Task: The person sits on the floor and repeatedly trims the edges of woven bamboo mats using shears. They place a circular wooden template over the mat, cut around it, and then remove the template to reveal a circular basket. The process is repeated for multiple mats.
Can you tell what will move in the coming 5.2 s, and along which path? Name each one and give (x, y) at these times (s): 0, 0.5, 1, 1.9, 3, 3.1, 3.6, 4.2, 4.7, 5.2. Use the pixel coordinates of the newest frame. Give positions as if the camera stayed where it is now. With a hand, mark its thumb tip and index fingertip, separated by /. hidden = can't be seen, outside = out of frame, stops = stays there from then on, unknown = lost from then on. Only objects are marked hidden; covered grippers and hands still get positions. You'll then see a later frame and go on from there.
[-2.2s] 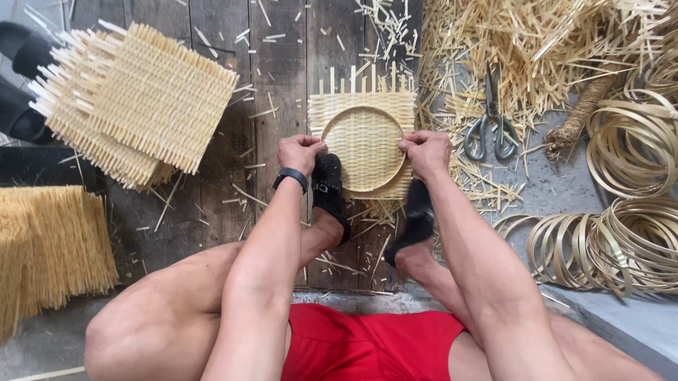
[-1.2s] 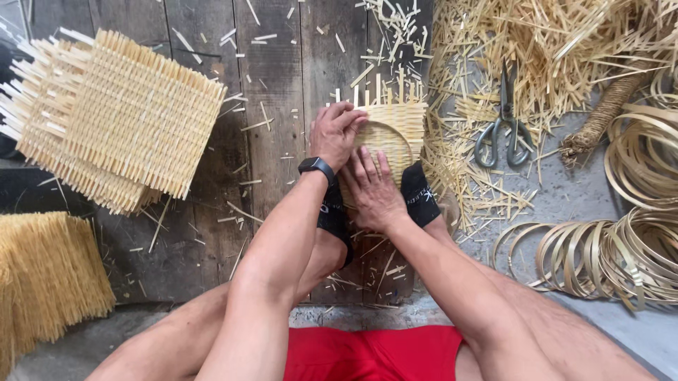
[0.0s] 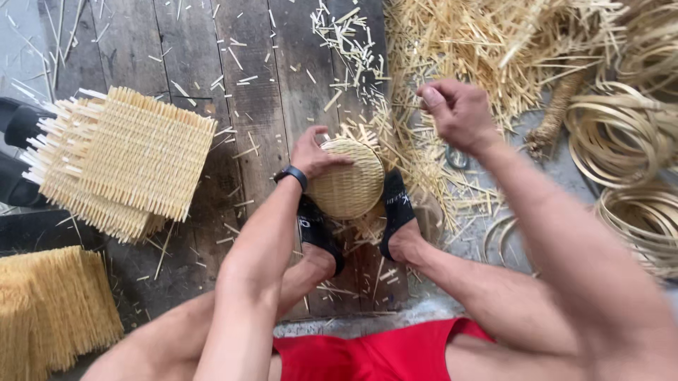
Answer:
woven bamboo mat: (347, 178) (343, 173) (346, 177) (367, 190) (365, 189) (365, 189) (365, 189) (364, 186) (358, 188) (356, 188)
bamboo hoop: (346, 179) (340, 167) (343, 175) (364, 190) (363, 186) (363, 186) (363, 186) (362, 183) (355, 185) (353, 185)
round wooden template: hidden (341, 166) (344, 172) (366, 192) (364, 186) (364, 186) (364, 186) (364, 183) (356, 185) (355, 184)
metal shears: (458, 157) (458, 157) (465, 124) (459, 158) (454, 171) (456, 180) (430, 171) (421, 166) stops
left hand: (351, 155)/(331, 131) (335, 215)/(352, 198) (373, 185)/(343, 148) (363, 169)/(357, 159) (274, 240)/(254, 225) (274, 240)/(252, 223) (283, 245)/(256, 223) (297, 246)/(265, 211) (378, 210)/(380, 154) (382, 202)/(364, 154)
right hand: (426, 95)/(420, 100) (452, 171)/(450, 173) (452, 162)/(473, 146) (380, 167)/(380, 154) (452, 203)/(456, 195) (445, 205)/(460, 204) (425, 195)/(443, 177) (433, 174)/(444, 169) (438, 170)/(446, 169) (430, 168)/(446, 162)

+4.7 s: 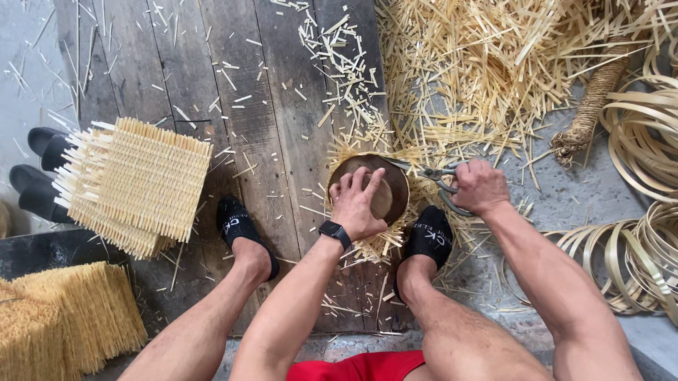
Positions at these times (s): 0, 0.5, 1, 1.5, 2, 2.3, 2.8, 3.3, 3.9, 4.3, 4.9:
woven bamboo mat: (369, 197) (367, 196) (363, 198) (355, 192) (356, 194) (359, 194) (359, 195) (356, 194) (359, 199) (357, 200) (358, 204)
bamboo hoop: (368, 192) (367, 191) (363, 194) (359, 191) (360, 194) (360, 194) (359, 195) (357, 195) (359, 199) (357, 200) (358, 204)
round wooden template: (369, 192) (368, 191) (364, 193) (359, 190) (360, 192) (360, 192) (359, 194) (358, 194) (360, 199) (358, 200) (359, 204)
metal shears: (433, 176) (432, 173) (424, 171) (422, 169) (416, 167) (415, 171) (419, 173) (419, 174) (402, 168) (396, 173) (402, 175)
left hand: (382, 225)/(382, 166) (389, 215)/(367, 165) (374, 220)/(391, 185) (386, 204)/(339, 176) (382, 202)/(340, 168) (381, 208)/(341, 170) (375, 212)/(356, 166) (382, 210)/(356, 165) (366, 229)/(381, 185) (368, 228)/(383, 190) (362, 241)/(385, 214)
right hand: (454, 177)/(463, 175) (444, 175)/(463, 169) (436, 181)/(460, 180) (434, 180)/(454, 168) (427, 183)/(444, 166) (437, 177)/(444, 170) (438, 176)/(447, 170) (438, 173)/(445, 165) (429, 179)/(438, 172) (411, 190)/(431, 165) (423, 183)/(439, 177)

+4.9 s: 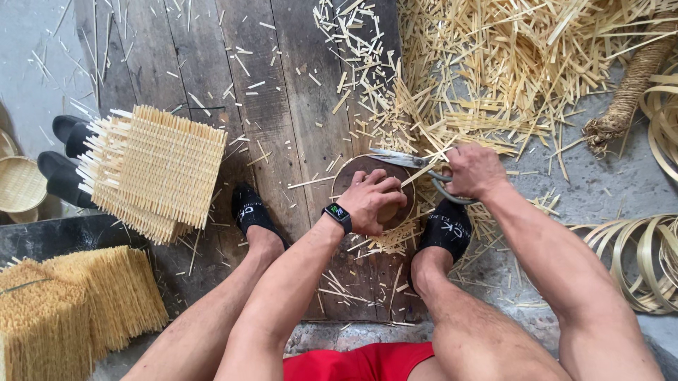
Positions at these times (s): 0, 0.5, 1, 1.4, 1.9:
metal shears: (421, 164) (507, 125) stops
left hand: (377, 232)/(401, 204) (357, 161)/(338, 148) (378, 155)/(371, 151) (347, 184)/(345, 179) (347, 194)/(348, 190)
right hand: (442, 172)/(460, 166) (473, 168)/(494, 150) (416, 180)/(419, 181) (413, 193)/(415, 193) (417, 192)/(413, 190)

